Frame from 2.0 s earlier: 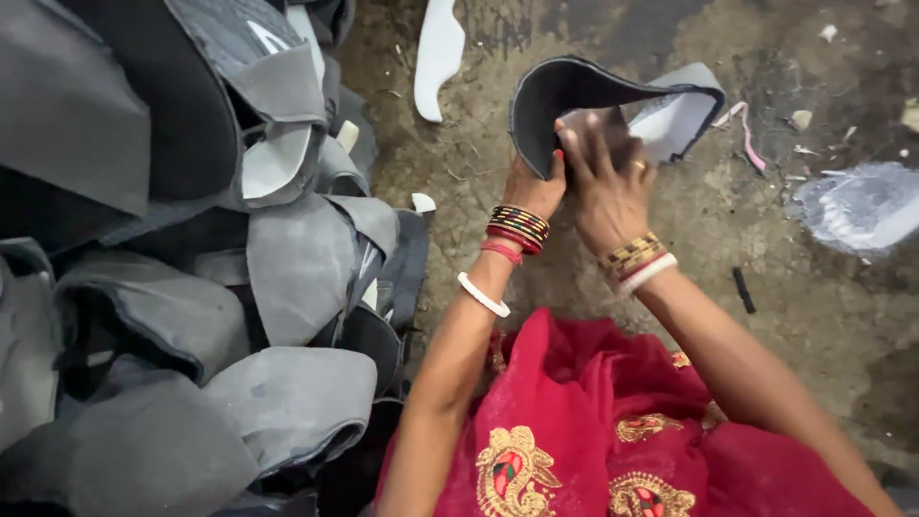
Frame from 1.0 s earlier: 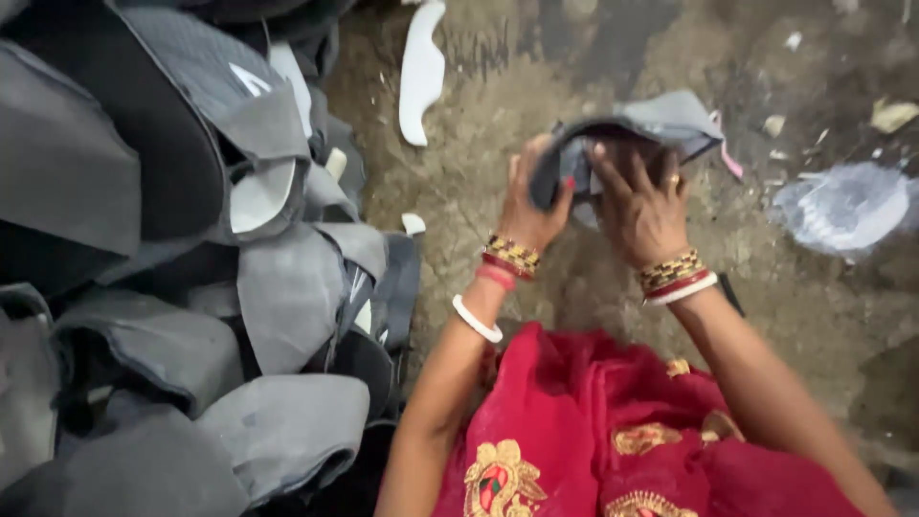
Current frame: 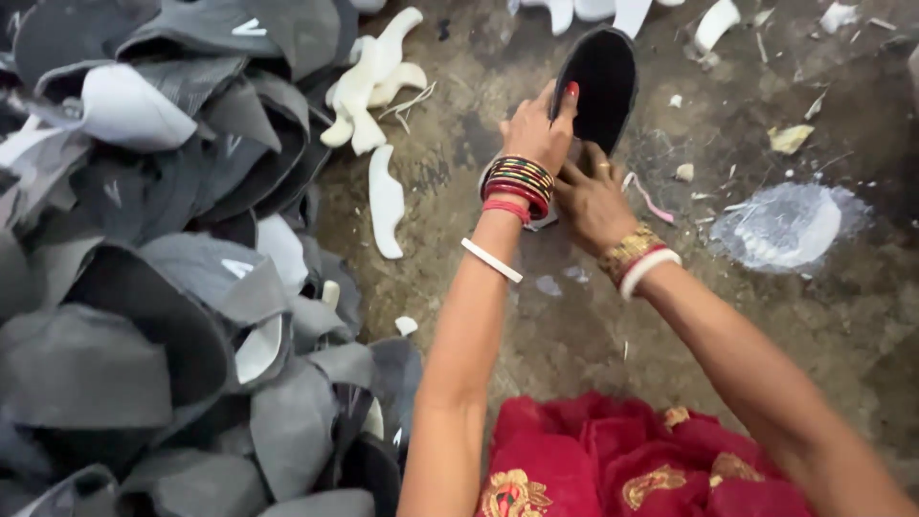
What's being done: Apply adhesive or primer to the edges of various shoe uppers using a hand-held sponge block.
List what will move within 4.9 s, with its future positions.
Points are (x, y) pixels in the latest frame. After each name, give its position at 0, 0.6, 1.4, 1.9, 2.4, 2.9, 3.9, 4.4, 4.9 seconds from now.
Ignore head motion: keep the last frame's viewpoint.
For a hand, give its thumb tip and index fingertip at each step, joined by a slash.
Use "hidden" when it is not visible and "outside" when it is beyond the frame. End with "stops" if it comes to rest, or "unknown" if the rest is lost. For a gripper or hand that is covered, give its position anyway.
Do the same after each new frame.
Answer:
brown and white sponge block: hidden hidden (562, 233) (715, 184) (490, 123) (485, 187) (480, 205) (539, 187) (547, 185)
grey shoe upper with black lining: (589, 101) (591, 90) (567, 166) (488, 210) (470, 252) (471, 250) (475, 232) (492, 236) (494, 231)
left hand: (572, 94)/(555, 84) (580, 85)/(568, 85) (540, 169)/(533, 151) (438, 233)/(435, 226) (420, 281)/(396, 265) (511, 298)/(495, 257) (487, 275)/(494, 246) (489, 262)/(495, 245) (490, 258)/(491, 247)
right hand: (557, 206)/(539, 184) (577, 192)/(555, 161) (571, 268)/(543, 235) (758, 218)/(719, 144) (537, 115)/(494, 101) (511, 177)/(482, 155) (497, 252)/(466, 224) (543, 226)/(519, 188) (539, 232)/(523, 195)

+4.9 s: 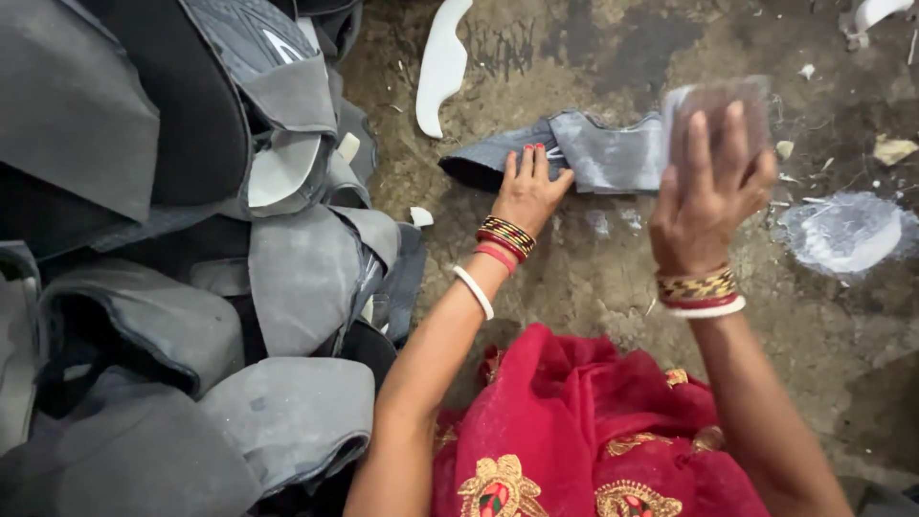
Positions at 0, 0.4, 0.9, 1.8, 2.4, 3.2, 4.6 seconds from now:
brown and white sponge block: (715, 126) (691, 171) (678, 101) (558, 158) (641, 63) (706, 109) (825, 217)
grey shoe upper with black lining: (574, 155) (579, 152) (567, 148) (559, 134) (565, 144) (572, 144) hidden
grey shoe upper with black lining: (280, 93) (280, 93) (280, 93) (280, 93) (280, 93) (280, 93) (709, 173)
left hand: (555, 181)/(560, 170) (554, 174)/(563, 162) (528, 150)/(528, 137) (506, 159)/(522, 147) (521, 173)/(527, 148) (526, 163)/(509, 133) (593, 182)/(592, 144)
right hand: (664, 174)/(682, 125) (719, 178)/(764, 131) (655, 159)/(665, 108) (585, 200)/(546, 173) (636, 105)/(626, 58) (712, 140)/(733, 88) (764, 214)/(701, 182)

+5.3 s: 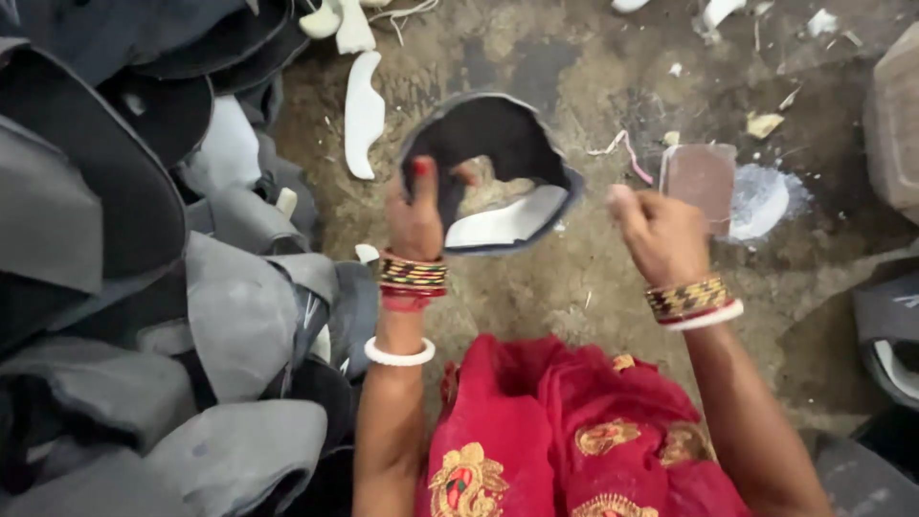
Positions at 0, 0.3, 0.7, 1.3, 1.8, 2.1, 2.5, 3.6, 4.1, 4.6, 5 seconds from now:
brown and white sponge block: (698, 187) (711, 192) (704, 210) (523, 159) hidden hidden hidden (532, 170) hidden hidden hidden
grey shoe upper with black lining: (488, 172) (485, 153) (522, 133) (523, 128) (535, 158) (525, 152) (520, 143) (557, 146) (592, 137) (598, 94) (606, 84)
left hand: (438, 163)/(465, 150) (432, 146)/(466, 141) (473, 122)/(500, 134) (498, 140)/(493, 145) (505, 175)/(507, 143) (489, 183)/(477, 171) (481, 184)/(473, 163) (499, 185)/(490, 152) (558, 158)/(582, 107) (568, 108)/(590, 63) (583, 97)/(599, 53)
right hand: (612, 206)/(614, 210) (685, 217)/(734, 165) (686, 229)/(711, 191) (522, 189)/(517, 174) (526, 193)/(517, 164) (541, 190)/(526, 157) (499, 183)/(488, 150) (545, 191)/(529, 154) (527, 216)/(523, 185) (534, 180)/(525, 162) (532, 165)/(528, 135)

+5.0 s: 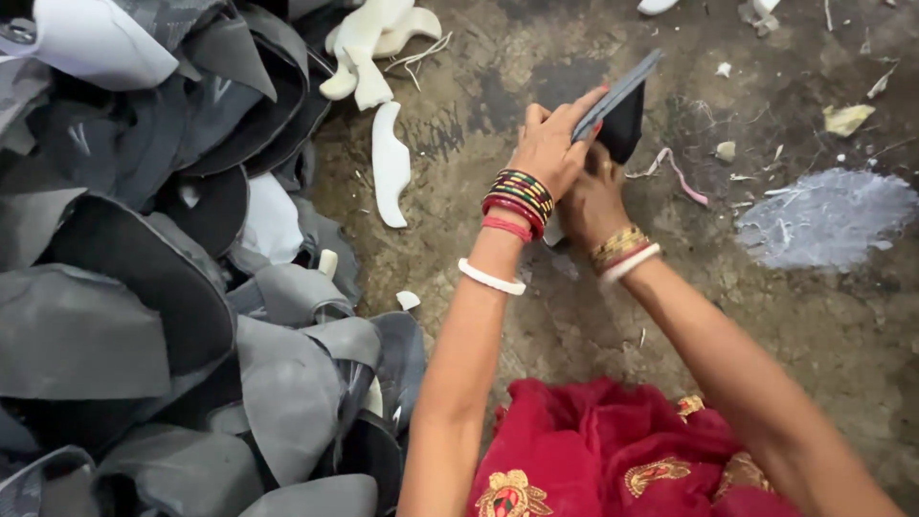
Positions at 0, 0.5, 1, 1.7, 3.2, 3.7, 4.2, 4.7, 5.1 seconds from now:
brown and white sponge block: hidden hidden hidden (719, 82) (534, 210) (583, 202) (635, 201) (623, 201) (590, 202)
grey shoe upper with black lining: (610, 118) (605, 125) (569, 189) (523, 217) (524, 235) (525, 237) (534, 230) (536, 230) (531, 237)
left hand: (592, 130)/(602, 84) (587, 149)/(593, 97) (557, 221)/(555, 167) (478, 257)/(467, 236) (527, 281)/(532, 248) (525, 269)/(535, 250) (524, 259)/(524, 252) stops
right hand: (555, 197)/(546, 169) (558, 222)/(547, 189) (565, 261)/(547, 236) (787, 92)/(722, 61) (545, 251)/(516, 217) (584, 234)/(571, 203) (618, 245)/(618, 207) (616, 240)/(618, 195) (594, 249)/(590, 211)

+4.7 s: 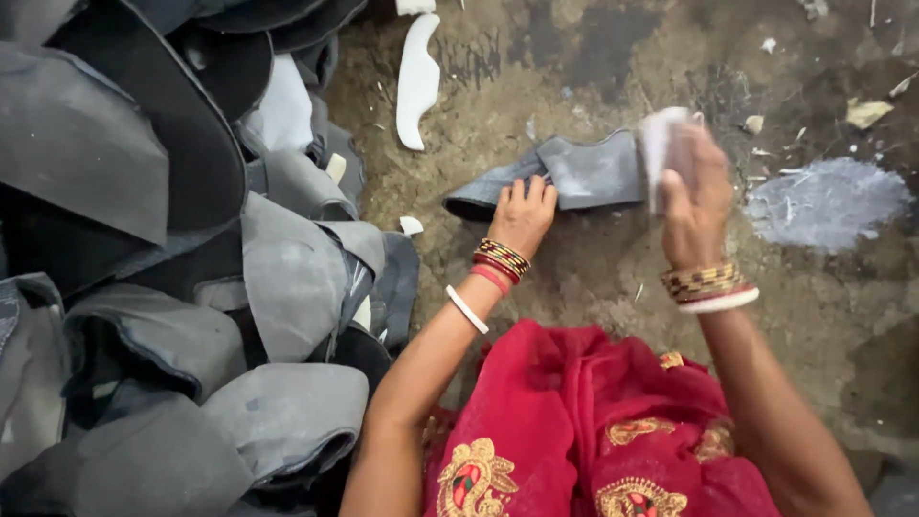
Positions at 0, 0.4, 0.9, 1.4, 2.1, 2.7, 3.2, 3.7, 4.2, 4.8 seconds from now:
brown and white sponge block: (669, 155) (654, 142) (716, 112) (522, 107) (544, 172) (605, 160) (752, 141) (782, 165) (810, 186) (821, 193)
grey shoe upper with black lining: (560, 175) (553, 182) (552, 169) (524, 179) (547, 175) (543, 181) (552, 168) hidden hidden hidden
left hand: (542, 202)/(543, 197) (540, 204)/(539, 198) (530, 154)/(528, 150) (505, 188)/(517, 165) (511, 189)/(522, 169) (512, 194)/(524, 171) (513, 179)/(484, 158) (668, 249)/(698, 222) (309, 18)/(333, 42) (341, 34)/(333, 29)
right hand: (649, 195)/(667, 147) (633, 197)/(645, 152) (724, 149)/(757, 80) (564, 158)/(543, 121) (570, 212)/(533, 188) (618, 193)/(605, 154) (691, 189)/(710, 138) (800, 200)/(821, 199) (796, 212)/(804, 199) (810, 209)/(808, 202)

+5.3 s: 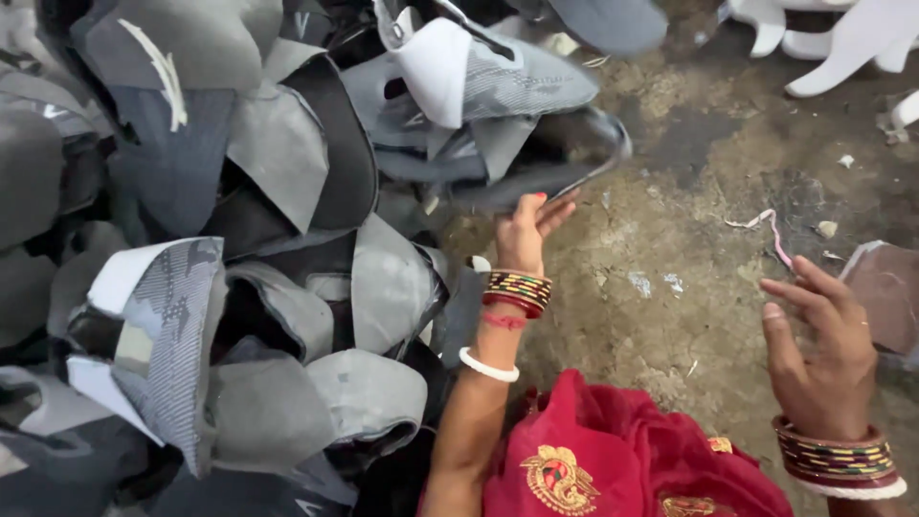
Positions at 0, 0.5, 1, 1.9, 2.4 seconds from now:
grey shoe upper with black lining: (517, 155) (574, 195) (581, 216) (575, 197) (702, 263)
camouflage shoe upper with white heel: (481, 72) (635, 56) (856, 199) outside outside
left hand: (534, 188)/(546, 181) (528, 193)/(544, 182) (525, 216)/(530, 204) (482, 240)/(462, 174) (638, 262)/(655, 239)
right hand: (772, 306)/(773, 286) (741, 337)/(740, 310) (748, 278)/(807, 247) (536, 260)/(540, 234) (682, 282)/(686, 257)

